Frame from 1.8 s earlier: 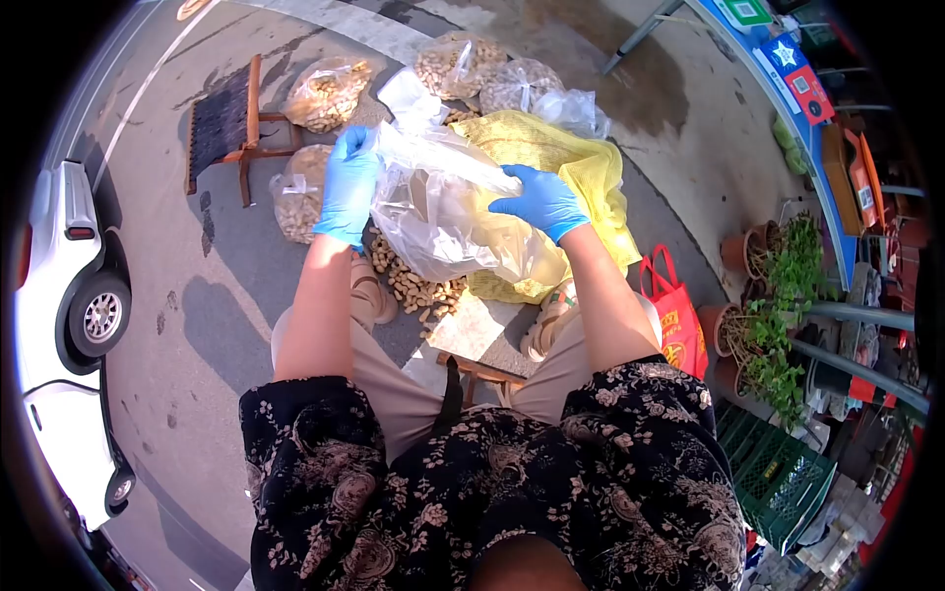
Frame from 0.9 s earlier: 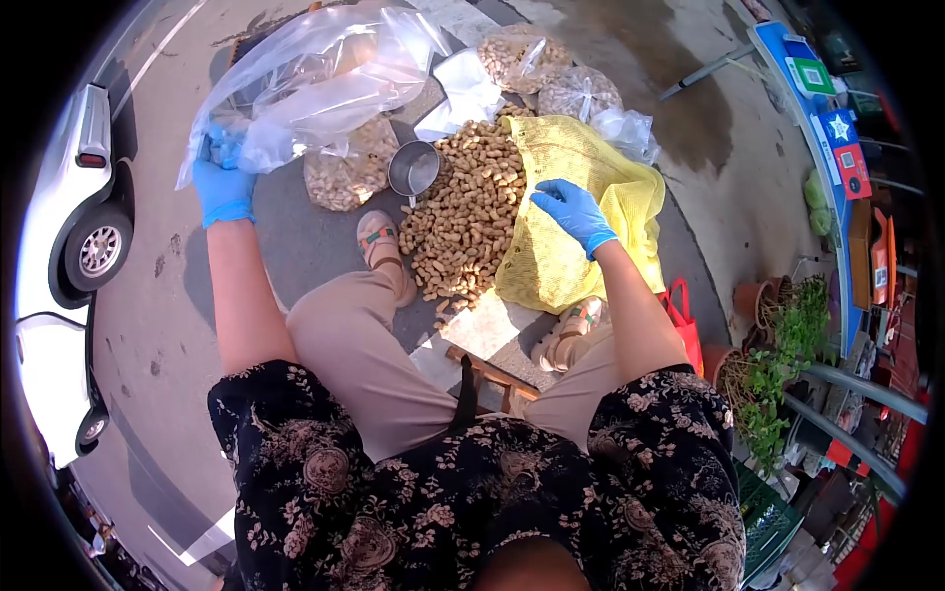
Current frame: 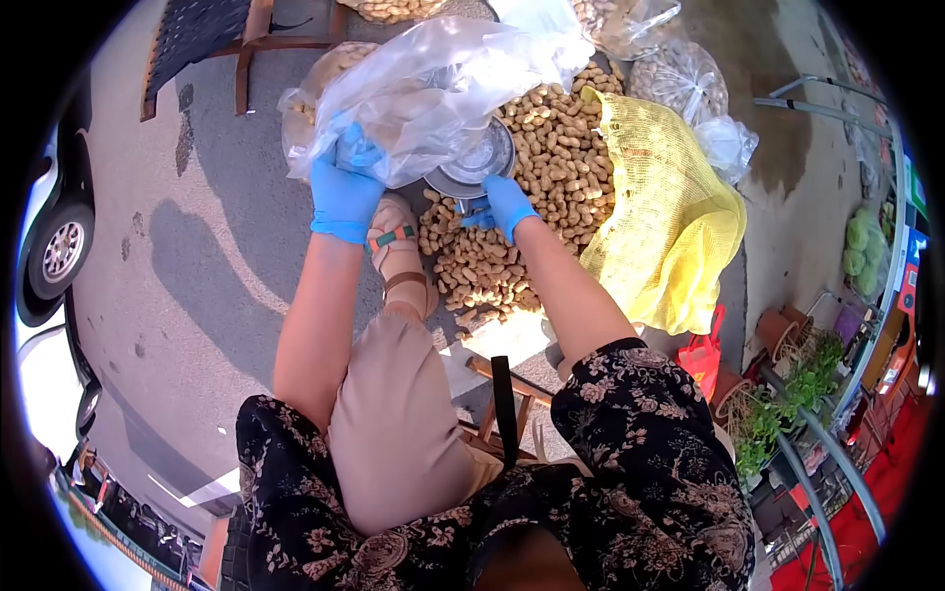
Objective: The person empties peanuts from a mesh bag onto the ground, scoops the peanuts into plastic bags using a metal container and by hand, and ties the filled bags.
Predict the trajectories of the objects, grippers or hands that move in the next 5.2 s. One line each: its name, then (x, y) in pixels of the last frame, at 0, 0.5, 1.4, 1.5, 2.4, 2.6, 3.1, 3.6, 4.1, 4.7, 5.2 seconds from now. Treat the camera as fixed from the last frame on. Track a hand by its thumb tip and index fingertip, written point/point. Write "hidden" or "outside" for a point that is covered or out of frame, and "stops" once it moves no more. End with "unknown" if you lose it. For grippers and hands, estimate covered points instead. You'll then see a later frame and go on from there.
clear plastic bag: (428, 96) (467, 123) (484, 116) (499, 106) (483, 114) (487, 130) (466, 151) (450, 162) (473, 155) (463, 115) (476, 77)
steel cup with handle: (470, 157) (574, 94) (623, 163) (625, 159) (677, 192) (650, 185) (541, 120) (509, 139) (584, 115) (569, 15) (571, 35)
left hand: (332, 132)/(342, 122) (447, 185)/(461, 198) (530, 161)/(535, 174) (547, 158)/(555, 173) (415, 140)/(408, 133) (452, 148)/(450, 142) (409, 138)/(428, 134) (392, 143)/(414, 153) (398, 144)/(417, 149) (349, 80)/(373, 87) (388, 81)/(402, 90)
right hand: (483, 183)/(467, 189) (603, 113)/(621, 73) (601, 192)/(633, 155) (602, 186)/(639, 153) (707, 196)/(691, 181) (680, 180)/(658, 168) (498, 149)/(502, 111) (502, 152)/(485, 104) (599, 115)/(581, 118) (602, 44)/(608, 75) (606, 66)/(608, 76)

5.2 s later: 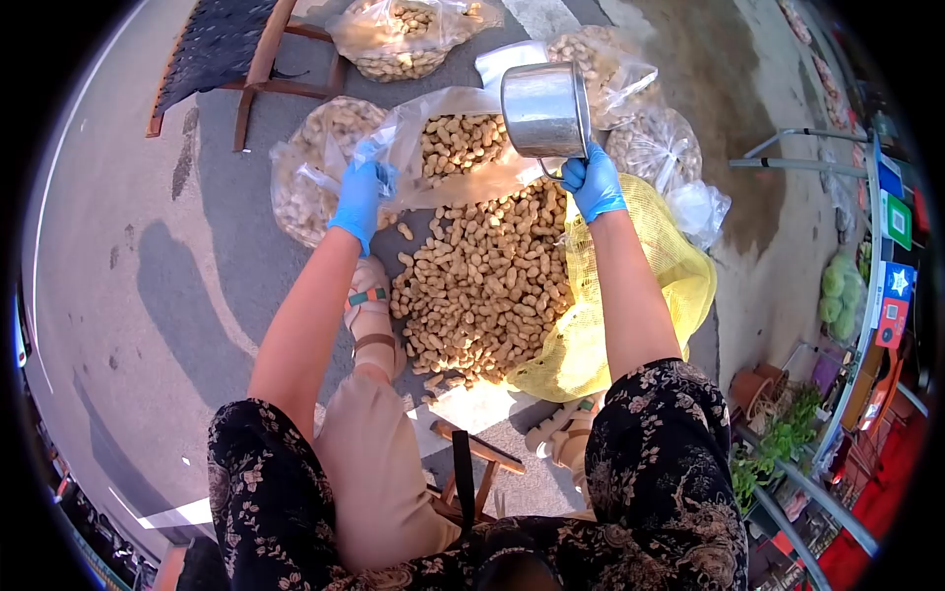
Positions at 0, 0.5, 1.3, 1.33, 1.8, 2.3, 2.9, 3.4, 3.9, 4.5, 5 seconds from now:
clear plastic bag: (455, 148) (503, 141) (503, 141) (503, 141) (503, 141) (503, 141) (503, 141) (461, 149) (422, 138) (450, 142) (461, 140)
steel cup with handle: (545, 109) (556, 225) (555, 199) (557, 190) (524, 239) (533, 238) (562, 240) (493, 106) (485, 118) (549, 188) (448, 260)
left hand: (375, 145)/(387, 154) (484, 304)/(430, 293) (461, 241)/(419, 253) (462, 240)/(421, 252) (473, 246)/(439, 259) (516, 244)/(520, 245) (529, 135)/(494, 84) (401, 92)/(419, 72) (391, 144)/(391, 103) (397, 160)/(397, 128) (450, 296)/(401, 260)
right hand: (580, 139)/(581, 149) (592, 246)/(601, 205) (589, 225)/(610, 184) (589, 222)/(610, 184) (546, 274)/(569, 239) (548, 275)/(583, 234) (595, 259)/(589, 267) (540, 111)/(537, 129) (464, 142)/(466, 135) (594, 209)/(583, 226) (454, 299)/(446, 302)

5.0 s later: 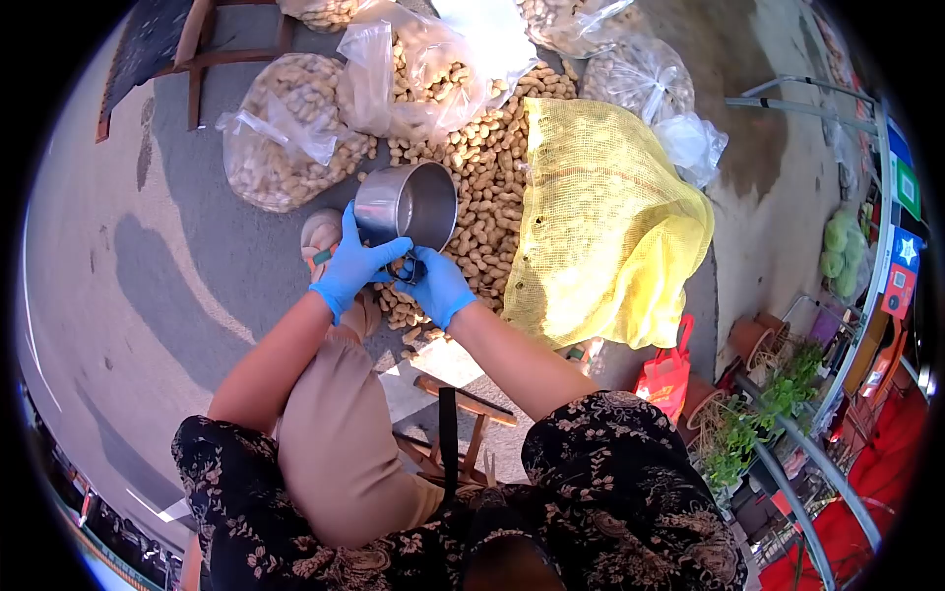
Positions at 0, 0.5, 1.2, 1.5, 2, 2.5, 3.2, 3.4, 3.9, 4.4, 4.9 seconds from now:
steel cup with handle: (406, 205) (376, 194) (392, 213) (415, 207) (424, 203) (414, 208) (422, 188) (425, 191) (439, 212) (489, 176) (556, 121)
yellow mesh sack: (605, 225) (605, 225) (633, 226) (635, 230) (615, 224) stops
left hand: (406, 245)/(357, 212) (377, 220)/(320, 179) (405, 247)/(359, 179) (434, 239)/(376, 180) (449, 238)/(387, 176) (431, 241)/(376, 182) (452, 220)/(391, 170) (452, 224)/(391, 167) (416, 235)/(397, 174) (460, 205)/(436, 149) (421, 86)/(382, 46)
right hand: (416, 247)/(408, 251) (447, 212)/(454, 209) (588, 219)/(600, 225) (596, 206)/(608, 206) (512, 192)/(524, 196) (529, 207)/(546, 200) (535, 152)/(537, 165) (499, 165)/(503, 174) (483, 210)/(485, 186) (478, 270)/(486, 246) (572, 194)/(559, 225)

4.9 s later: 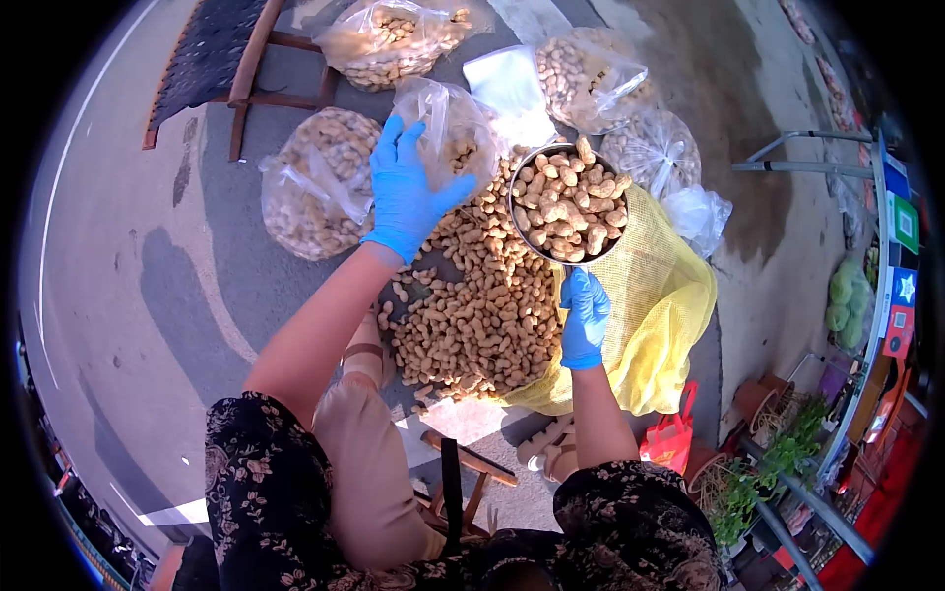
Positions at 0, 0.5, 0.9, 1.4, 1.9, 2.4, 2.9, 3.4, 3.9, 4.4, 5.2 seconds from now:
clear plastic bag: (443, 136) (394, 165) (414, 150) (435, 145) stops
steel cup with handle: (569, 204) (407, 118) (479, 108) (504, 87) (534, 209) (435, 277) (435, 272) (430, 258) (434, 276) (442, 271) (442, 260)
left hand: (452, 165)/(420, 124) (310, 155)/(329, 129) (325, 170)/(337, 122) (343, 168)/(355, 128) (379, 255)/(332, 191) (400, 286)/(396, 256) (398, 290)/(406, 251) (405, 297)/(390, 248) (417, 301)/(384, 262) (437, 305)/(390, 278) (430, 299)/(443, 295)
right hand: (579, 272)/(566, 300) (463, 171)/(473, 208) (471, 147)/(486, 159) (500, 126)/(517, 138) (555, 280)/(542, 311) (445, 372)/(434, 365) (474, 371)/(446, 360) (480, 287)/(454, 268) (539, 268)/(545, 259) (538, 245)/(531, 238) (459, 337)/(465, 321)

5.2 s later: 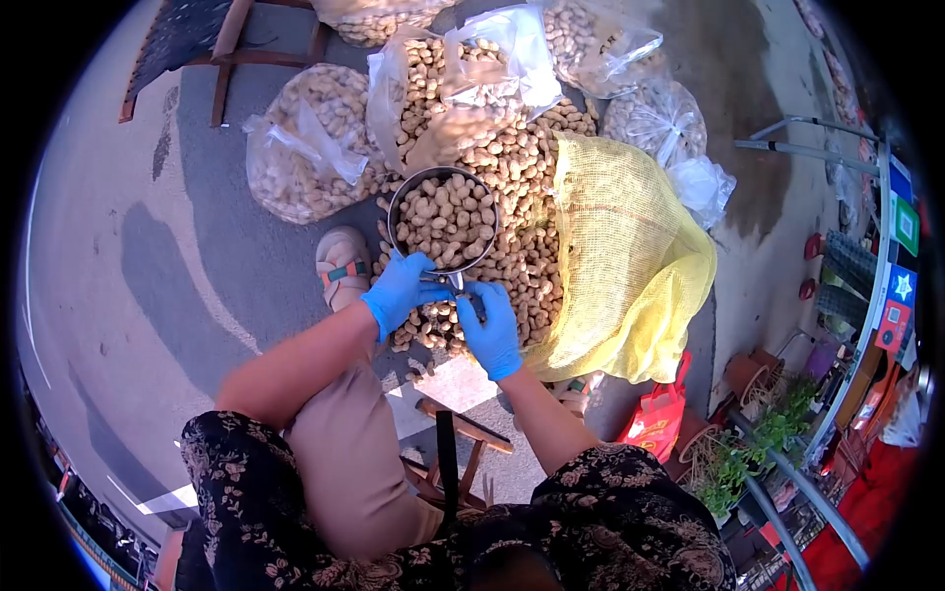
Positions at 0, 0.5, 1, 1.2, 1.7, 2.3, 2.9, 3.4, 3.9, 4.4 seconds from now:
clear plastic bag: (443, 100) (443, 100) (407, 100) (433, 94) (431, 97) (447, 100) (449, 110) stops
steel cup with handle: (443, 220) (537, 148) (480, 70) (540, 64) (537, 74) (614, 178) (591, 213) stops
left hand: (431, 262)/(444, 258) (393, 122)/(352, 95) (330, 86)/(346, 70) (342, 97)/(361, 65) (348, 102)/(364, 75) (376, 132)/(400, 123) (355, 195)/(380, 185) (343, 189)/(361, 187) (359, 173)/(391, 161) (319, 166)/(352, 148)
right hand: (462, 302)/(468, 285) (529, 224)/(507, 251) (506, 96)/(520, 119) (512, 95)/(533, 99) (505, 119)/(527, 129) (623, 170)/(638, 176) (576, 67)/(561, 68) (556, 71)/(545, 74) (547, 65)/(553, 77) (594, 107)/(604, 109)

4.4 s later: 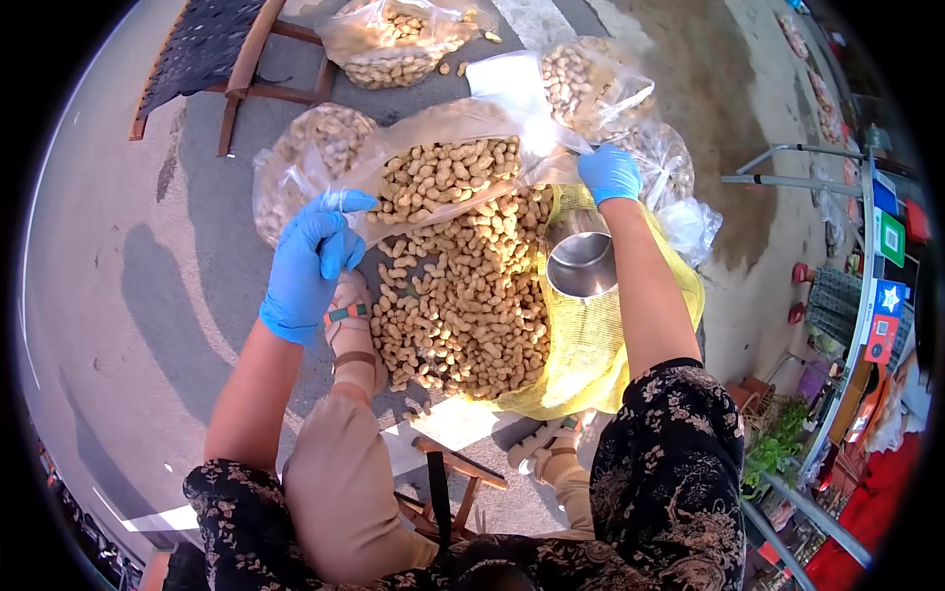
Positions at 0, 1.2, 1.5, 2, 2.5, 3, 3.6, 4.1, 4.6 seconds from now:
clear plastic bag: (450, 165) (453, 157) (452, 140) (452, 140) (452, 140) (452, 140) (452, 140) (452, 140) (435, 138)
handful of peanuts: hidden hidden hidden (479, 247) (483, 257) (468, 270) (432, 154) (446, 141) hidden
left hand: (336, 217)/(366, 202) (351, 188)/(368, 164) (390, 257)/(382, 222) (468, 226)/(419, 227) (470, 236)/(439, 237) (466, 247)/(456, 257) (418, 138)/(436, 138) (406, 104)/(393, 122) (388, 140)/(355, 128)
right hand: (587, 156)/(597, 158) (554, 223)/(560, 205) (499, 279)/(539, 259) (501, 238)/(540, 238) (516, 238)/(536, 242) (492, 248)/(494, 253) (448, 120)/(440, 126) (492, 111)/(498, 114) (493, 163)/(506, 136)

